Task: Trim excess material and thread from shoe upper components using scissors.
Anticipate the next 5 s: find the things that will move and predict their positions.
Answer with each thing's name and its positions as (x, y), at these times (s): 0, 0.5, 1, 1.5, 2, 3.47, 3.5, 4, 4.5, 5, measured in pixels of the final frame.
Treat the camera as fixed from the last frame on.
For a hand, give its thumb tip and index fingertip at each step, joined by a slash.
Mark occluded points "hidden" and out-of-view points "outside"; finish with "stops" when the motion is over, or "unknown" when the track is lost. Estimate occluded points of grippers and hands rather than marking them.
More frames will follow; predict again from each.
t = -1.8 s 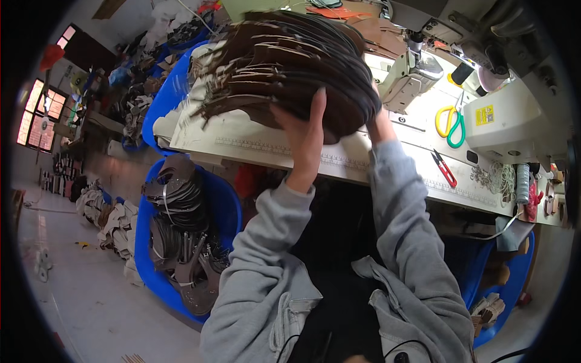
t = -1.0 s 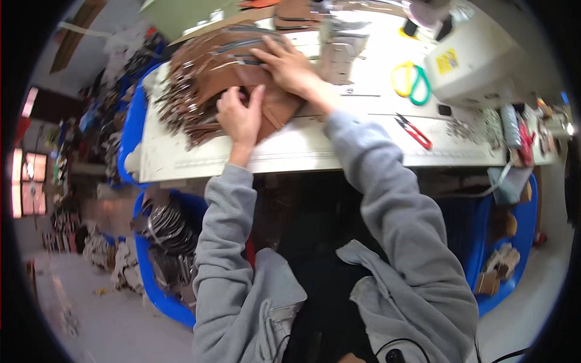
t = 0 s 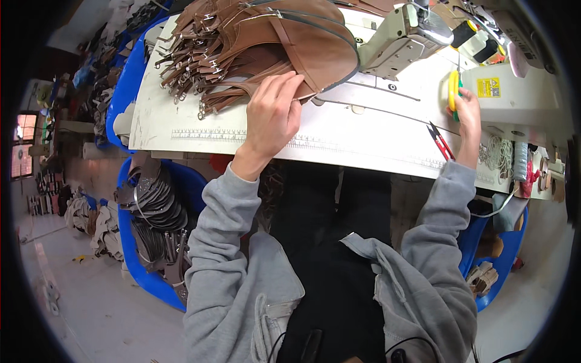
green and yellow scissors: (455, 89) (398, 200) (358, 216) (354, 206) (353, 210) (351, 210) (351, 210) (354, 212) (352, 208) (352, 208)
brown leather shoe upper: (304, 53) (326, 134) (331, 130) (328, 127) (330, 129) (344, 154) (345, 154) (347, 157) (349, 160) (351, 163)
thin leather strip: hidden hidden hidden hidden hidden (331, 181) (332, 181) (326, 160) (329, 164) (331, 168)
left hand: (292, 100)/(300, 77) (305, 184)/(321, 158) (316, 181)/(323, 152) (316, 182)/(324, 161) (335, 176)/(337, 159) (338, 207)/(334, 206) (338, 206)/(334, 206) (324, 176)/(322, 170) unknown
right hand: (449, 94)/(456, 89) (424, 225)/(374, 216) (398, 220)/(339, 248) (396, 209)/(334, 238) (389, 215)/(339, 243) (385, 213)/(336, 241) (386, 213)/(337, 241) (386, 217)/(339, 244) (386, 209)/(336, 238) (390, 207)/(336, 241)

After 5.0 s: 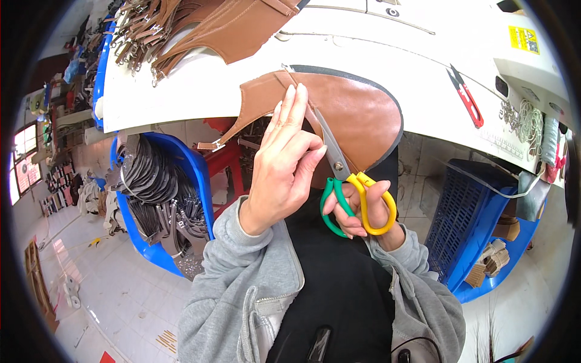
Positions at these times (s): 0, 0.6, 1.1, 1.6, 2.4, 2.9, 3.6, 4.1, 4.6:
green and yellow scissors: (343, 176) (339, 172) (326, 145) (330, 136) (353, 184) (318, 44) (239, 46) (273, 39) (405, 118)
brown leather shoe upper: (338, 116) (337, 114) (334, 103) (334, 99) (209, 132) (131, 39) (145, 2) (138, 79) (135, 79)
thin leather strip: (314, 123) (313, 125) (305, 125) (324, 136) hidden hidden hidden hidden hidden
left hand: (320, 150)/(314, 146) (323, 161)/(319, 157) (315, 174)/(313, 171) (318, 177)/(316, 174) (204, 157)/(201, 141) (124, 34)/(126, 33) (136, 1)/outside (134, 93)/(129, 89) (185, 53)/(177, 12)
right hand: (395, 178)/(327, 214) (383, 173)/(322, 211) (372, 140)/(312, 185) (378, 135)/(319, 184) (391, 202)/(341, 220) (290, 72)/(312, 44) (239, 72)/(245, 21) (252, 66)/(261, 31) (378, 136)/(371, 118)

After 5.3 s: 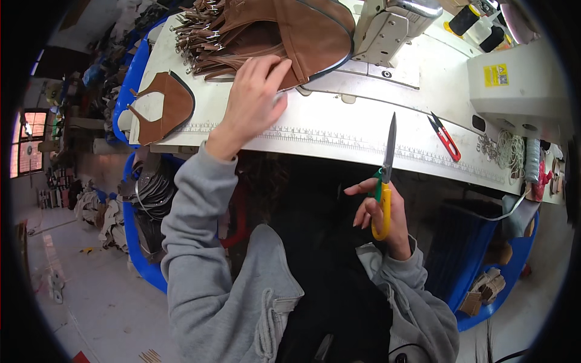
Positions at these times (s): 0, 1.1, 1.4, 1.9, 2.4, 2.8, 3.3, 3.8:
green and yellow scissors: (384, 180) (379, 217) (357, 216) (358, 214) (355, 205) (354, 210) stops
brown leather shoe upper: (304, 41) (341, 125) (338, 123) (339, 122) (339, 122) (340, 127) (347, 141) (350, 151)
left hand: (282, 94)/(287, 62) (316, 175)/(331, 140) (318, 177)/(326, 157) (319, 179)/(324, 164) (319, 181)/(325, 167) (334, 174)/(334, 160) (340, 180)/(334, 181) (342, 199)/(335, 196)
right hand: (366, 199)/(363, 188) (418, 238)/(350, 232) (401, 219)/(335, 248) (401, 221)/(341, 248) (397, 208)/(333, 238) (391, 217)/(337, 245) (396, 215)/(332, 246) (394, 215)/(337, 245)

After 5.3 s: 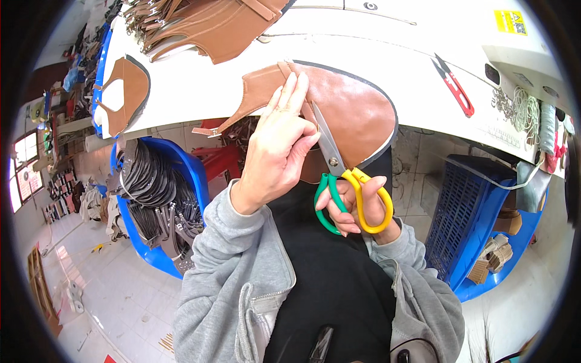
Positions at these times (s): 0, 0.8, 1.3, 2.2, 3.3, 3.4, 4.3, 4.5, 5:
green and yellow scissors: (339, 172) (334, 161) (325, 145) (325, 132) (336, 147) (333, 147) (348, 162) (373, 150) (358, 147)
brown leather shoe upper: (334, 113) (335, 109) (333, 104) (338, 105) (294, 134) (291, 134) (279, 134) (93, 149) (127, 85)
thin leather strip: (309, 113) (310, 113) (306, 115) (306, 106) (265, 115) (263, 118) hidden hidden hidden
left hand: (313, 137)/(306, 133) (318, 144)/(311, 140) (314, 158)/(311, 156) (297, 145)/(296, 145) (235, 149)/(239, 148) (234, 156)/(237, 155) (282, 162)/(266, 164) (86, 158)/(98, 150) (123, 83)/(117, 87)
right hand: (387, 175)/(320, 209) (383, 163)/(316, 200) (375, 142)/(305, 185) (375, 127)/(309, 179) (383, 147)/(316, 186) (379, 148)/(310, 185) (395, 156)/(327, 194) (421, 155)/(347, 192) (403, 151)/(336, 187)

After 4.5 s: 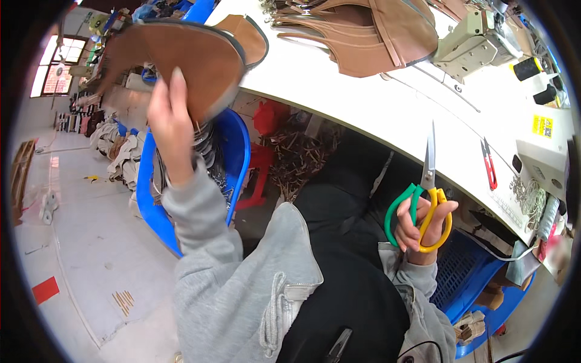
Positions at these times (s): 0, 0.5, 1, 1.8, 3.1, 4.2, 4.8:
green and yellow scissors: (427, 187) (414, 182) (419, 187) (393, 207) (392, 203) stops
brown leather shoe upper: (191, 68) (232, 40) (239, 43) stops
brown leather shoe upper: (392, 36) (392, 36) (395, 31) (411, 111) (413, 123) (415, 142) (417, 144)
left hand: (177, 71)/(187, 75) (228, 36)/(218, 36) (367, 59)/(366, 31) (373, 156)/(387, 135) (396, 163)/(391, 162) (393, 191)/(387, 186) (393, 188)/(388, 185)
right hand: (457, 201)/(398, 213) (444, 196)/(387, 207) (446, 201)/(392, 211) (431, 220)/(363, 234) (428, 216)/(364, 228) (430, 211)/(364, 227) (428, 212)/(369, 230)

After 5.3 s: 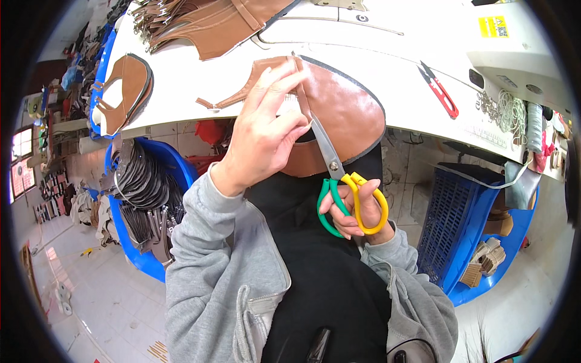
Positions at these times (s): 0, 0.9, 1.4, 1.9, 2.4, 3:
green and yellow scissors: (339, 175) (339, 172) (333, 164) (322, 138) (360, 153) (360, 153)
thin leather strip: (305, 107) (310, 114) (310, 113) (305, 119) (308, 118) hidden
left hand: (297, 124)/(296, 118) (315, 143)/(311, 139) (317, 151)/(314, 149) (310, 169)/(306, 169) (287, 153)/(278, 159) (331, 158)/(334, 145)
right hand: (379, 176)/(323, 214) (382, 173)/(323, 211) (375, 165)/(318, 202) (368, 134)/(307, 178) (404, 156)/(343, 189) (403, 156)/(342, 187)

